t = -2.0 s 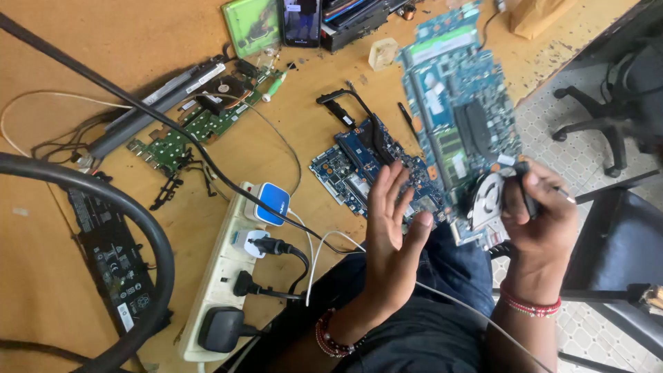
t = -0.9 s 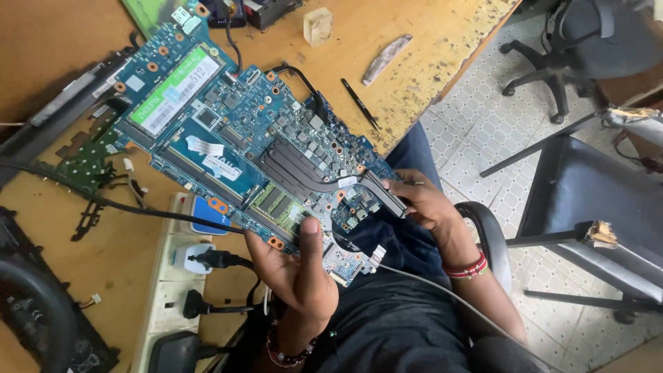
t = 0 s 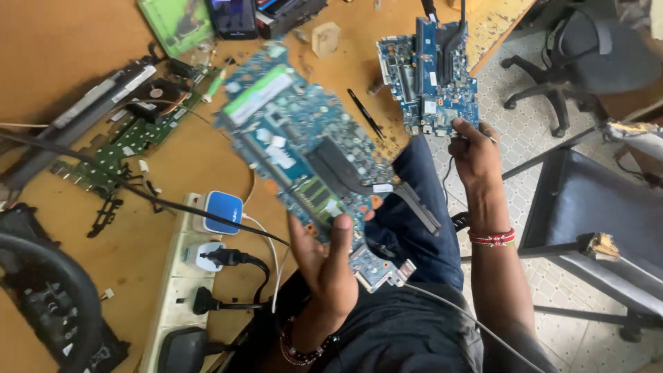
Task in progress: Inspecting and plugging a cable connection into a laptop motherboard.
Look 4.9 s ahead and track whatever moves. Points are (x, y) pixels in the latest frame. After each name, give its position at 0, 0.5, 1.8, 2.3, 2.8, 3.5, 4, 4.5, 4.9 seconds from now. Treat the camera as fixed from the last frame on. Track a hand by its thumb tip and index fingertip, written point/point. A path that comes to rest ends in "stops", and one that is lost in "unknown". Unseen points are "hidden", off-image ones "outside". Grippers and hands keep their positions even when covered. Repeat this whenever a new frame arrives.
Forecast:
large teal laptop motherboard: (311, 161) (401, 176) (372, 178) (390, 210) (401, 221) (419, 246) (406, 210) (364, 185) (360, 183)
small blue motherboard with heat pipe: (433, 81) (423, 80) (418, 86) stops
laptop cooling fan: hidden hidden hidden (440, 182) (425, 138) (445, 152) (393, 108) (298, 110) (298, 109)
black charger cable with barrel plug: (491, 140) hidden (439, 236) (487, 263) hidden hidden hidden (429, 189) (436, 185)
left hand: (344, 218)/(317, 180) (399, 218)/(399, 186) (394, 241)/(348, 172) (333, 213)/(378, 172) (328, 216)/(379, 182) (365, 252)/(403, 197) (366, 240)/(380, 171) (366, 230)/(326, 165) (357, 235)/(337, 173)
right hand: (459, 121)/(463, 124) (454, 115)/(452, 124) (398, 215)/(402, 199) (447, 227)/(438, 216) (442, 217)/(443, 210) (534, 211)/(483, 193) (516, 148)/(508, 144) (413, 199)/(405, 178) (413, 213)/(415, 173)

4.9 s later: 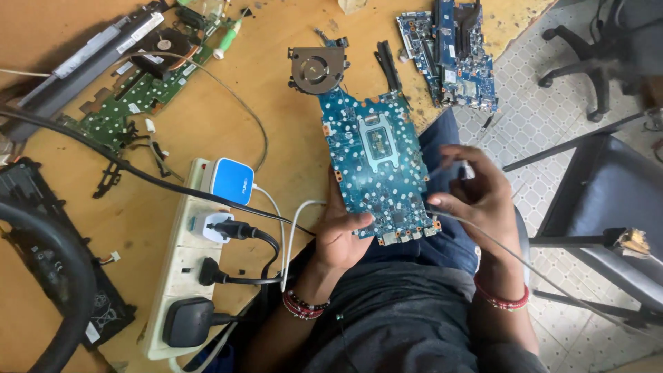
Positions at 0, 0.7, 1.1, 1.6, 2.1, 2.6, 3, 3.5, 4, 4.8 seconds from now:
large teal laptop motherboard: (377, 164) (372, 159) (352, 151) (348, 151) (345, 151) (346, 149) (346, 149) (350, 150) stops
laptop cooling fan: (316, 69) (319, 73) (277, 74) (277, 60) (278, 72) (283, 78) (285, 77) (294, 71) (295, 67) (300, 67)
black charger cable with barrel plug: (462, 174) (474, 230) (489, 185) (483, 180) (440, 198) (423, 203) (426, 203) (431, 199) (431, 198) (438, 213)
left hand: (369, 222)/(352, 149) (351, 207)/(357, 155) (349, 206)/(341, 154) (343, 205)/(339, 162) (334, 199)/(344, 165) (329, 195)/(342, 164) (329, 195)/(343, 164) (331, 196)/(346, 162) stops
right hand: (431, 203)/(439, 158) (451, 253)/(439, 231) (468, 184)/(480, 160) (465, 177)/(476, 157) (434, 207)/(439, 186) (421, 219)/(423, 198) (422, 218)/(427, 196) (425, 212)/(430, 188) (426, 210)/(437, 174) (437, 227)/(435, 185)

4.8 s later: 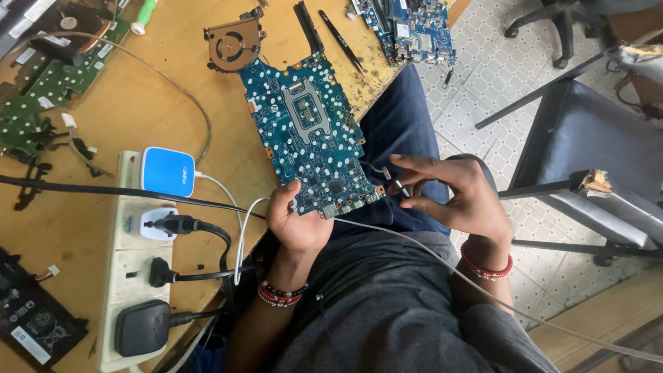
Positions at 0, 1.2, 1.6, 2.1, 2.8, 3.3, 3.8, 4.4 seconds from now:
large teal laptop motherboard: (308, 135) (309, 132) (309, 133) (309, 134) (317, 128) (318, 137) (328, 151) (332, 162)
laptop cooling fan: (232, 46) (234, 42) (234, 41) (233, 39) (238, 22) (237, 31) (251, 44) (254, 60)
black charger cable with barrel plug: (403, 191) (392, 190) (392, 189) (393, 189) (391, 185) (386, 189) (393, 208) (394, 217)
left hand: (290, 183)/(305, 146) (291, 183)/(308, 145) (292, 184)/(306, 145) (292, 185)/(300, 146) (300, 185)/(309, 146) (301, 191)/(307, 145) (309, 210)/(308, 146) (316, 221)/(315, 151)
right hand: (404, 205)/(397, 161) (392, 206)/(383, 166) (388, 205)/(386, 165) (389, 201)/(387, 169) (390, 208)/(387, 171) (406, 210)/(392, 160) (400, 110)/(399, 96) (391, 79)/(398, 76)

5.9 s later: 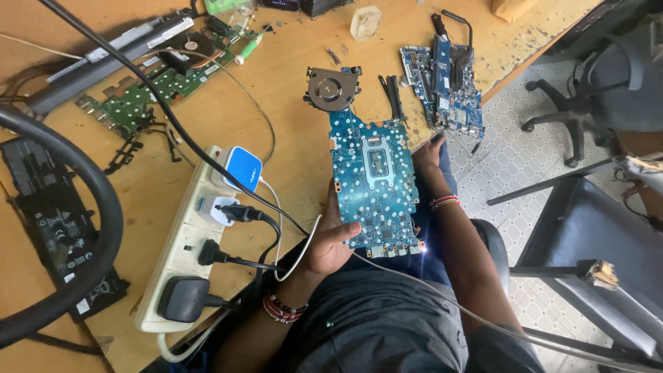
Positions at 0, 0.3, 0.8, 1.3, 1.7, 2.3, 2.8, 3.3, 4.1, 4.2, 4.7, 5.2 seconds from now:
laptop cooling fan: (331, 89) (327, 86) (322, 82) (326, 84) (320, 85) (323, 85) (320, 87) (328, 90) (350, 76) (359, 70) (378, 91) (377, 99)
black charger cable with barrel plug: (418, 232) (416, 222) (413, 219) (415, 220) (410, 222) (414, 221) (414, 221) (419, 230) stops
right hand: (408, 147)/(410, 130) (403, 149)/(406, 132) (400, 144)/(404, 126) (407, 140)/(410, 123) (422, 133)/(436, 132) (436, 122)/(441, 135) (419, 137)/(427, 126) (383, 87)/(397, 74) (340, 105)/(325, 37) (352, 100)/(342, 34) (386, 115)/(383, 59) (386, 117)/(383, 73)

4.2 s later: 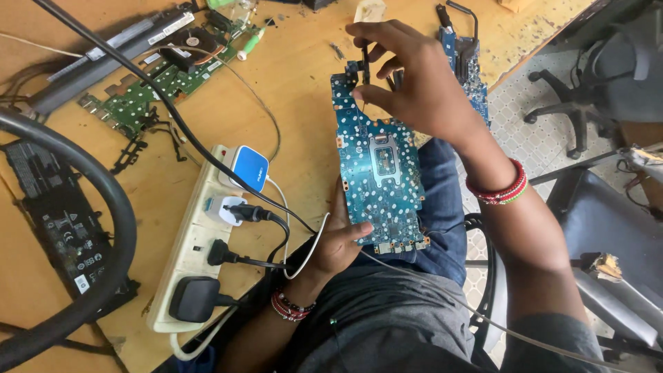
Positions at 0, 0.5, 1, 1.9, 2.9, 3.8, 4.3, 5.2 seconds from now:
laptop cooling fan: (366, 64) (383, 86) (382, 94) (395, 98) (388, 98) (388, 103) (374, 106) (353, 110)
black charger cable with barrel plug: (425, 229) (425, 227) (424, 227) (428, 233) (428, 235) (430, 236) (436, 234) (438, 232)
left hand: (367, 227)/(361, 165) (372, 227)/(362, 166) (371, 227)/(360, 166) (374, 231)/(366, 168) (376, 230)/(368, 171) (381, 231)/(374, 176) (384, 230)/(369, 169) (380, 227)/(356, 164)
right hand: (358, 94)/(350, 28) (391, 109)/(389, 54) (391, 111)/(388, 68) (408, 84)/(397, 63) (404, 102)/(386, 90) (391, 89)/(386, 86) (370, 99)/(362, 88) (355, 101)/(348, 91)

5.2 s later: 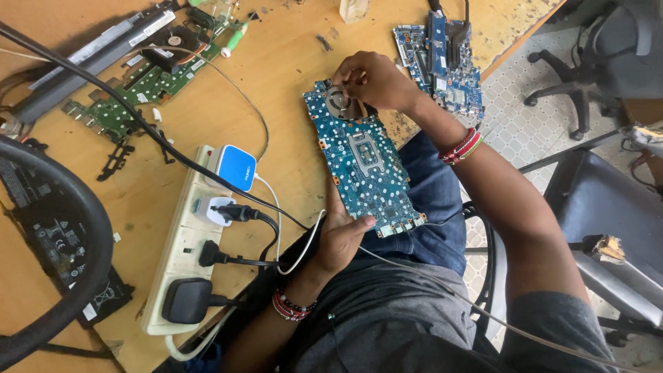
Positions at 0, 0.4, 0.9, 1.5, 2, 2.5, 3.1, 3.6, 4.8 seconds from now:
large teal laptop motherboard: (365, 166) (363, 168) (361, 167) (363, 165) (363, 163) (363, 164) (366, 161) (374, 155) (373, 146)
left hand: (372, 220)/(347, 156) (371, 219)/(348, 157) (369, 219)/(347, 154) (374, 213)/(349, 155) (378, 221)/(328, 172) (383, 219)/(358, 175) (378, 212)/(374, 186) (391, 213)/(382, 183) (387, 214)/(384, 180)
right hand: (346, 91)/(338, 82) (368, 100)/(370, 87) (406, 163)/(403, 170) (406, 179)/(403, 187) (408, 174)/(401, 176) (409, 172)/(403, 179) (411, 171)/(404, 174) (420, 159)/(409, 163) (416, 124)/(414, 117)

